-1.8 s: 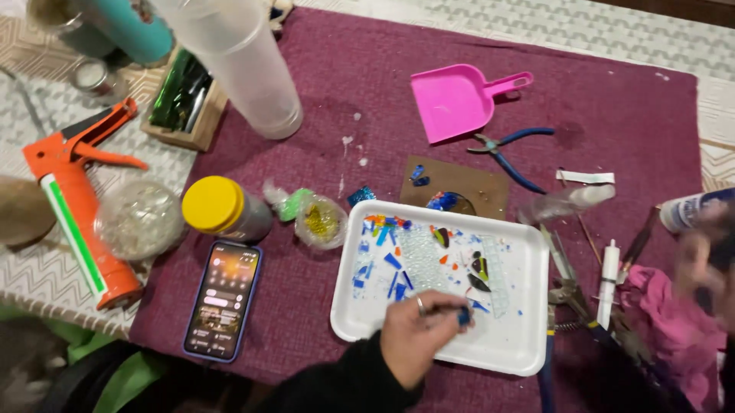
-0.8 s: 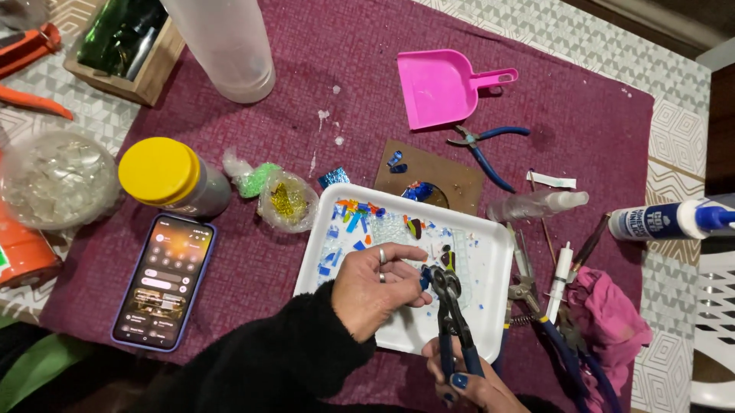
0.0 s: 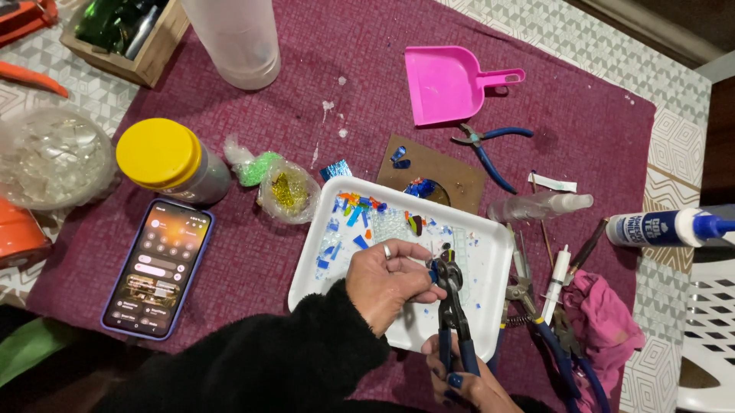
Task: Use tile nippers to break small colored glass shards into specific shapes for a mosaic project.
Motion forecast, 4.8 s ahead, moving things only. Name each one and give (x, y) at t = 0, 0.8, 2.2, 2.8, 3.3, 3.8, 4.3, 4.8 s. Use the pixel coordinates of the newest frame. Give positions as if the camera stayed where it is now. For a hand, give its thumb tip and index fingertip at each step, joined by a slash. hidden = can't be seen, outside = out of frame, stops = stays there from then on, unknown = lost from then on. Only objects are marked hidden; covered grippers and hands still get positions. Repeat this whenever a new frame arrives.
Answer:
small blue glass shard: (434, 270) (431, 271) (418, 275) (414, 257) (420, 262) (421, 252) (436, 266) (437, 274)
left hand: (427, 278)/(427, 259) (423, 279)/(430, 261) (413, 283)/(411, 259) (404, 257)/(416, 244) (411, 263)/(414, 250) (408, 251)/(414, 244) (426, 263)/(428, 254) (430, 264)/(426, 261)
right hand: (456, 370)/(428, 351) (449, 381)/(424, 354) (447, 391)/(418, 356) (463, 391)/(434, 357) (467, 393)/(433, 357) (474, 396)/(436, 359) (480, 402)/(435, 361) (489, 407)/(422, 365)

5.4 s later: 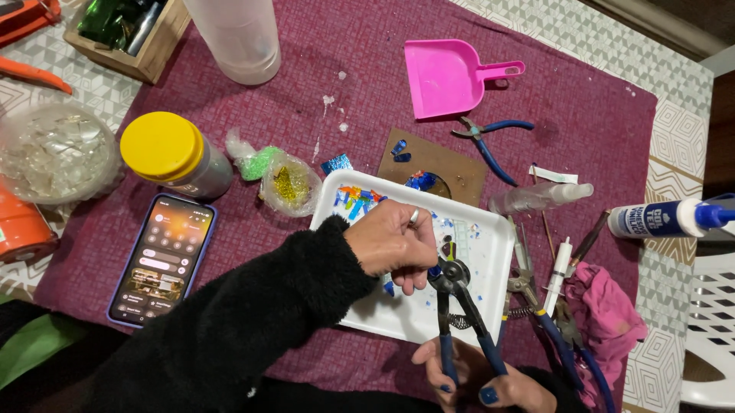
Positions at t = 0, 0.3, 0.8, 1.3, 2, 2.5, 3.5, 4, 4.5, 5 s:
right hand: (491, 400)/(418, 357) (488, 401)/(420, 362) (491, 400)/(418, 353) (486, 402)/(417, 357) (481, 402)/(417, 360) (486, 395)/(419, 346) (475, 397)/(411, 354) (467, 408)/(413, 361) (454, 383)/(425, 367) (462, 401)/(432, 374)

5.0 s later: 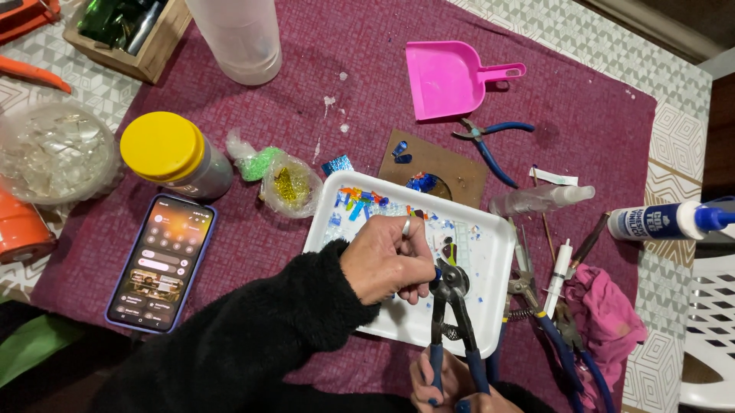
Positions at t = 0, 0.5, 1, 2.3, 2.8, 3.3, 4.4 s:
right hand: (462, 407)/(431, 379) (463, 388)/(425, 374) (447, 364)/(416, 366) outside/(443, 387) unknown

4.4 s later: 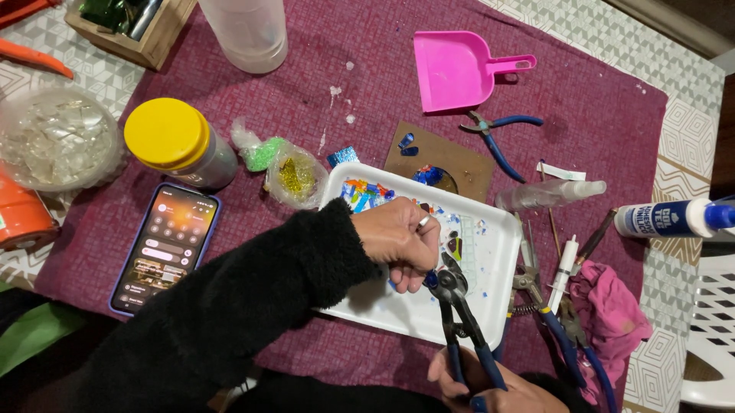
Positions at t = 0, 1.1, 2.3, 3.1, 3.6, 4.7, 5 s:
black wheeled tile nippers with blue handles: (459, 321) (481, 294) (495, 292) (492, 291) (491, 293) stops
small blue glass shard: (431, 279) (440, 225) (452, 233) (449, 225) (449, 233) stops
left hand: (430, 268)/(420, 266) (428, 232)/(424, 226) (431, 225)/(452, 217) (427, 225)/(445, 210) (433, 235)/(447, 219) (425, 231)/(432, 208) (426, 227)/(432, 203)
right hand: (484, 409)/(436, 377) (490, 381)/(451, 351) (505, 376)/(460, 341) (499, 374)/(459, 339) (497, 376)/(456, 340) stops

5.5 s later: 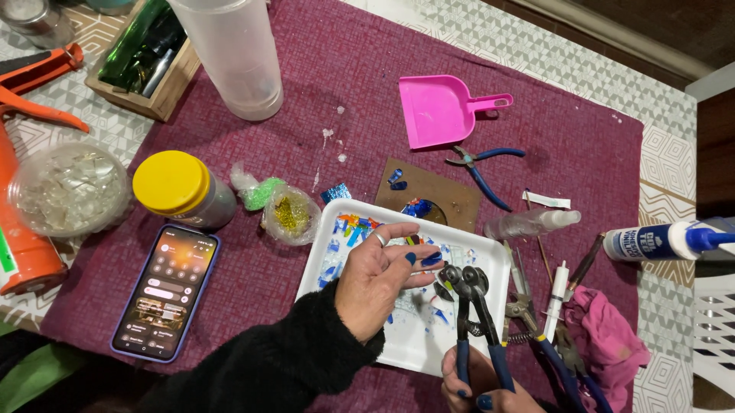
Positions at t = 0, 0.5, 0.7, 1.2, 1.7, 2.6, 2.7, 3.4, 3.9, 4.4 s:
black wheeled tile nippers with blue handles: (475, 319) (475, 320) (475, 320) (475, 320) (463, 324) (455, 330) (455, 331) (453, 326) (453, 329) (453, 333)
small blue glass shard: (432, 259) (431, 263) (433, 265) (435, 267) (440, 280) (437, 285) stops
left hand: (410, 253)/(415, 231) (417, 263)/(417, 232) (421, 267)/(423, 239) (422, 270)/(425, 263) (432, 286)/(433, 276) (430, 289)/(427, 284) (430, 290)/(426, 285) stops
right hand: (484, 405)/(448, 371) (482, 404)/(448, 374) (483, 405)/(449, 374) (480, 408)/(449, 373) outside/(436, 378) outside/(420, 380) outside/(421, 383) outside/(438, 393) outside/(429, 391) outside/(420, 390)

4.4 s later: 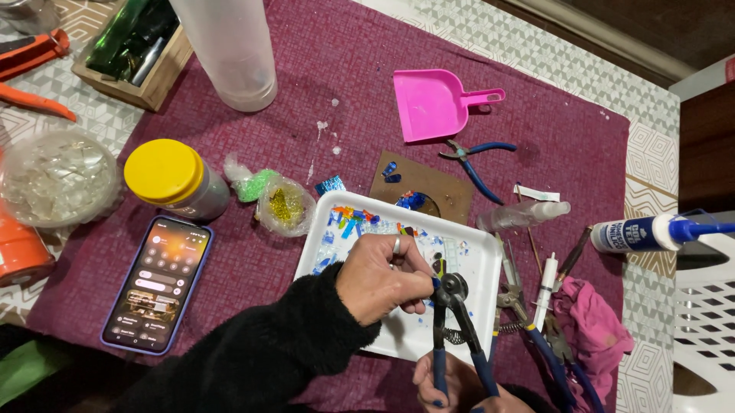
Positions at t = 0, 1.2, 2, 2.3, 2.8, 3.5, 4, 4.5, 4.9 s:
left hand: (430, 285)/(423, 281) (427, 286)/(420, 285) (418, 275)/(423, 267) (420, 268)/(424, 263) (423, 263)/(422, 263) (426, 269)/(429, 267) stops
right hand: (477, 405)/(419, 382) outside/(431, 385) (481, 408)/(439, 381) (477, 409)/(437, 378) (470, 408)/(436, 375) (469, 411)/(434, 374) (464, 410)/(432, 375) stops

